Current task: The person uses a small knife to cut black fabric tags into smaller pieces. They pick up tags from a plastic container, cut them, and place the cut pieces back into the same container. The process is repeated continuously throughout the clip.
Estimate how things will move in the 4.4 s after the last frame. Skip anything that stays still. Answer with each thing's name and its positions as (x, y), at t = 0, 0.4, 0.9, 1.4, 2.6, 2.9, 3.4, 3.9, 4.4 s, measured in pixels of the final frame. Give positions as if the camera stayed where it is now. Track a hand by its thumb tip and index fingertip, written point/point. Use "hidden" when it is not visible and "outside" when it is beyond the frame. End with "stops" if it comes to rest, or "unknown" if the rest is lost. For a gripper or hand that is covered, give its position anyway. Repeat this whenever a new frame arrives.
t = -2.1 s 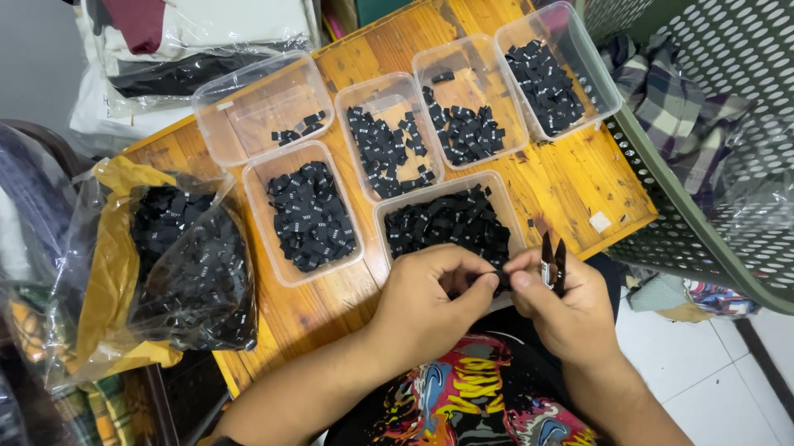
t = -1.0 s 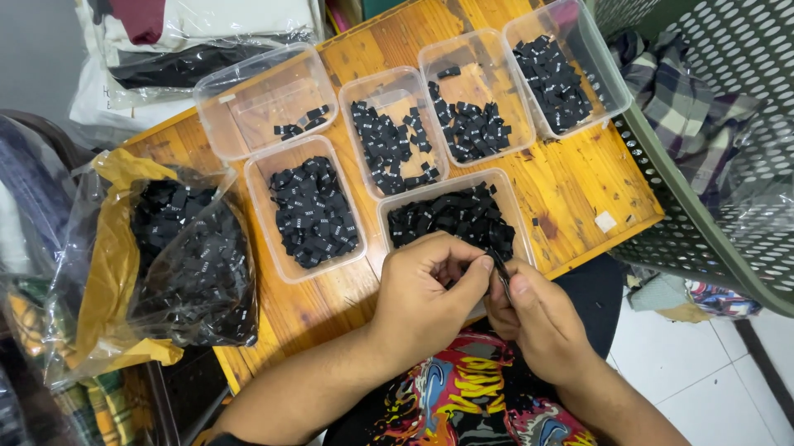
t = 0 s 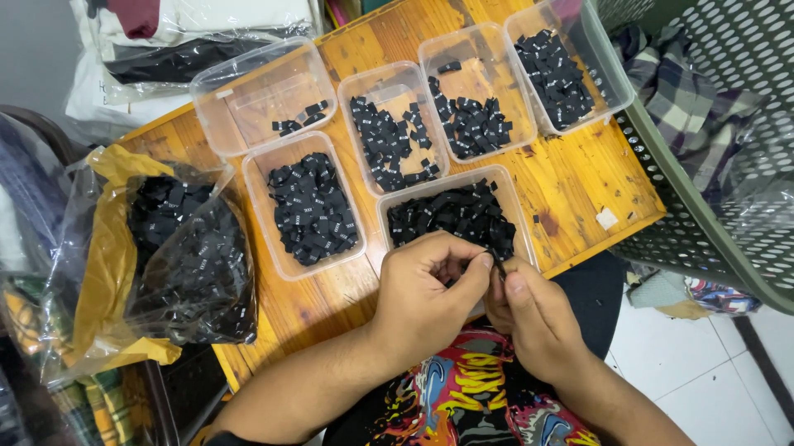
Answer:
black thread snips: (501, 273) (503, 273) (499, 273) (498, 277) (517, 267) (536, 251) (545, 259) (540, 257) (541, 275)
small black fabric tag: (490, 253) (491, 253) (488, 254) (484, 257) (500, 260) (504, 269) (502, 266) (499, 254) (507, 266)
left hand: (486, 257)/(488, 268) (487, 258)/(489, 270) (485, 261)/(485, 273) (481, 259)/(480, 277) (488, 258)/(493, 269) (496, 269)/(503, 264) (498, 285)/(502, 253) (504, 262)/(499, 260) (502, 271)/(506, 261)
right hand: (511, 278)/(501, 309) (517, 277)/(497, 306) (511, 279)/(497, 307) (510, 279)/(490, 305) (529, 270)/(512, 301) (538, 264)/(512, 271) (513, 265)/(505, 273) (515, 266)/(513, 286) (558, 278)/(512, 268)

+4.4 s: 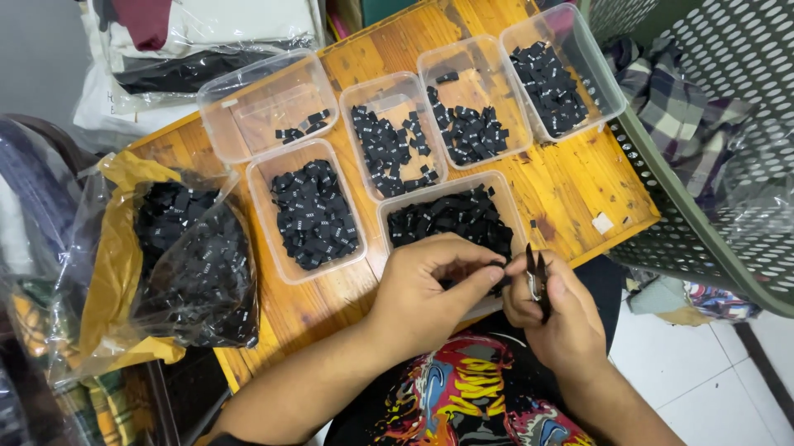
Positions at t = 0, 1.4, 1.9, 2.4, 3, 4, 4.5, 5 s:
black thread snips: (537, 276) (502, 282) stops
left hand: (499, 271)/(502, 262) (481, 268)/(483, 275) (480, 267)/(482, 271) (480, 267)/(481, 274) (480, 266)/(481, 275) stops
right hand: (553, 278)/(508, 270) (514, 289)/(500, 314) (510, 286)/(498, 314) stops

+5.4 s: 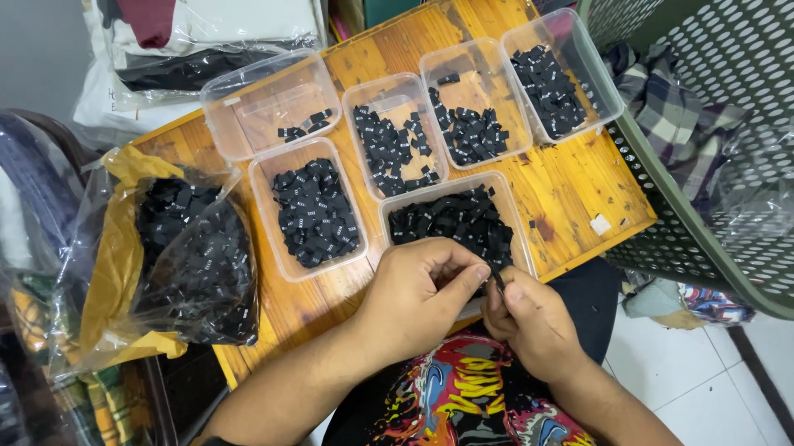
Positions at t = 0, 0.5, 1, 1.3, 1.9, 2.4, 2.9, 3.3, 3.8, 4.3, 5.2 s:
black thread snips: (499, 282) (495, 282) (497, 281) (495, 282) (501, 279) (592, 248) (598, 242) (604, 244) (597, 243) (572, 256) (539, 242)
small black fabric tag: (491, 269) (490, 270) (491, 269) (489, 269) (489, 268) (448, 239) (326, 215) hidden hidden hidden hidden
left hand: (482, 268)/(483, 281) (480, 269)/(481, 282) (479, 267)/(480, 280) (479, 269)/(480, 285) (478, 268)/(480, 278) (440, 243)/(453, 237) (325, 217)/(320, 215) (450, 262)/(468, 257) (469, 268)/(482, 266) (479, 258)/(478, 251) (477, 268)/(472, 258)
right hand: (509, 287)/(496, 314) (505, 286)/(497, 316) (507, 285)/(494, 313) (506, 286)/(495, 313) (511, 284)/(501, 313) (605, 248)/(570, 263) (598, 245)/(580, 245) (587, 253)/(582, 247) (573, 253)/(572, 246) (524, 267)/(548, 252) (502, 246)/(501, 239)

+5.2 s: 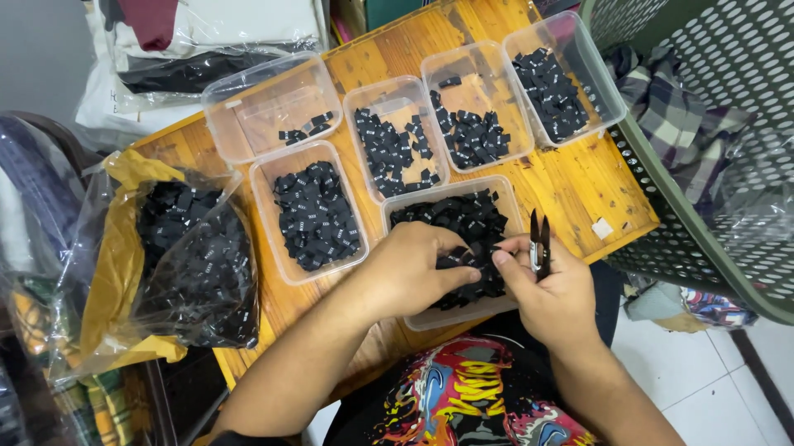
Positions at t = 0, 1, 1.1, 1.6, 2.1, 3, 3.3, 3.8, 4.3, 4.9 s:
black thread snips: (540, 247) (515, 273) (515, 274) (549, 248) (543, 242) (506, 271) (511, 264) (533, 248) (543, 244) (553, 247)
small black fabric tag: (475, 263) (462, 264) (463, 266) (463, 258) (462, 262) (462, 255) (466, 251) (481, 247) (471, 237) (476, 254)
left hand: (477, 273)/(473, 262) (470, 241)/(488, 252) (470, 242)/(488, 253) (457, 246)/(485, 229) (454, 249)/(486, 229) (445, 251)/(486, 219) (469, 264)/(485, 239) (472, 241)/(474, 238) (469, 255)/(474, 252) (471, 260)/(479, 261)
right hand: (502, 250)/(501, 244) (473, 271)/(477, 260) (477, 266)/(478, 260) (505, 261)/(500, 251) (509, 258)/(499, 251) (477, 266)/(480, 251) (481, 268)/(482, 255) (497, 260)/(495, 252) (505, 257)/(502, 249) (508, 256)/(506, 250)

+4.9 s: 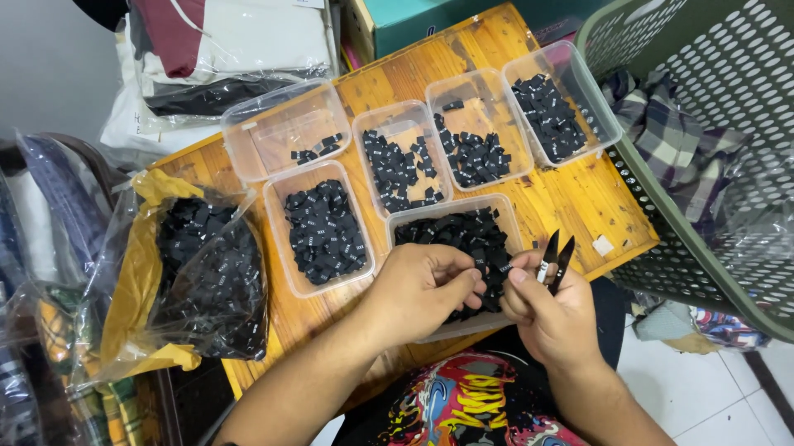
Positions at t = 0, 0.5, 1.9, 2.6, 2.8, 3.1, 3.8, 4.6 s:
black thread snips: (553, 264) (529, 289) (539, 271) (544, 268) (542, 269) (546, 273) (544, 272) (567, 270)
small black fabric tag: (479, 270) (486, 275) (491, 279) (494, 275) (494, 276) (494, 275) (496, 283) (512, 275)
left hand: (474, 276)/(482, 276) (489, 281)/(467, 305) (480, 281)/(488, 287) (478, 285)/(492, 285) (472, 277)/(495, 291) (485, 286)/(489, 280) (487, 286)/(486, 283) (487, 281)/(496, 279)
right hand: (510, 272)/(508, 266) (493, 280)/(495, 277) (497, 283)/(498, 276) (502, 277)/(503, 272) (500, 278)/(503, 271) (502, 280)/(503, 273) (507, 279)/(503, 267) (526, 267)/(516, 271)

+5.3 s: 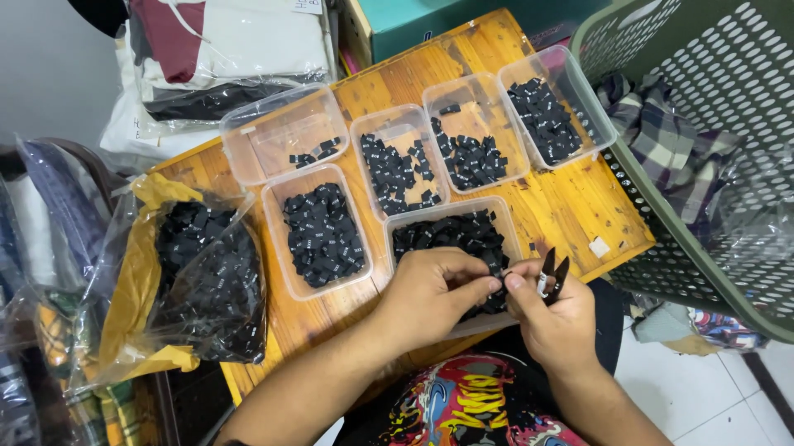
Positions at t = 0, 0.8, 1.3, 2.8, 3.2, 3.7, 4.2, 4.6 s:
black thread snips: (551, 278) (555, 272) (546, 275) (582, 262) (550, 255) (532, 254) (531, 276) (530, 272)
left hand: (497, 283)/(494, 288) (491, 274)/(490, 284) (494, 276)/(489, 284) (456, 243)/(445, 228) (457, 263)/(466, 262) (458, 266)/(456, 266) (472, 270)/(480, 273) (482, 276)/(483, 280)
right hand: (512, 278)/(508, 280) (514, 274)/(509, 285) (516, 272)/(510, 286) (547, 267)/(539, 259) (514, 257)/(526, 245) (504, 258)/(511, 249) (502, 265)/(496, 253) (497, 272)/(500, 270)

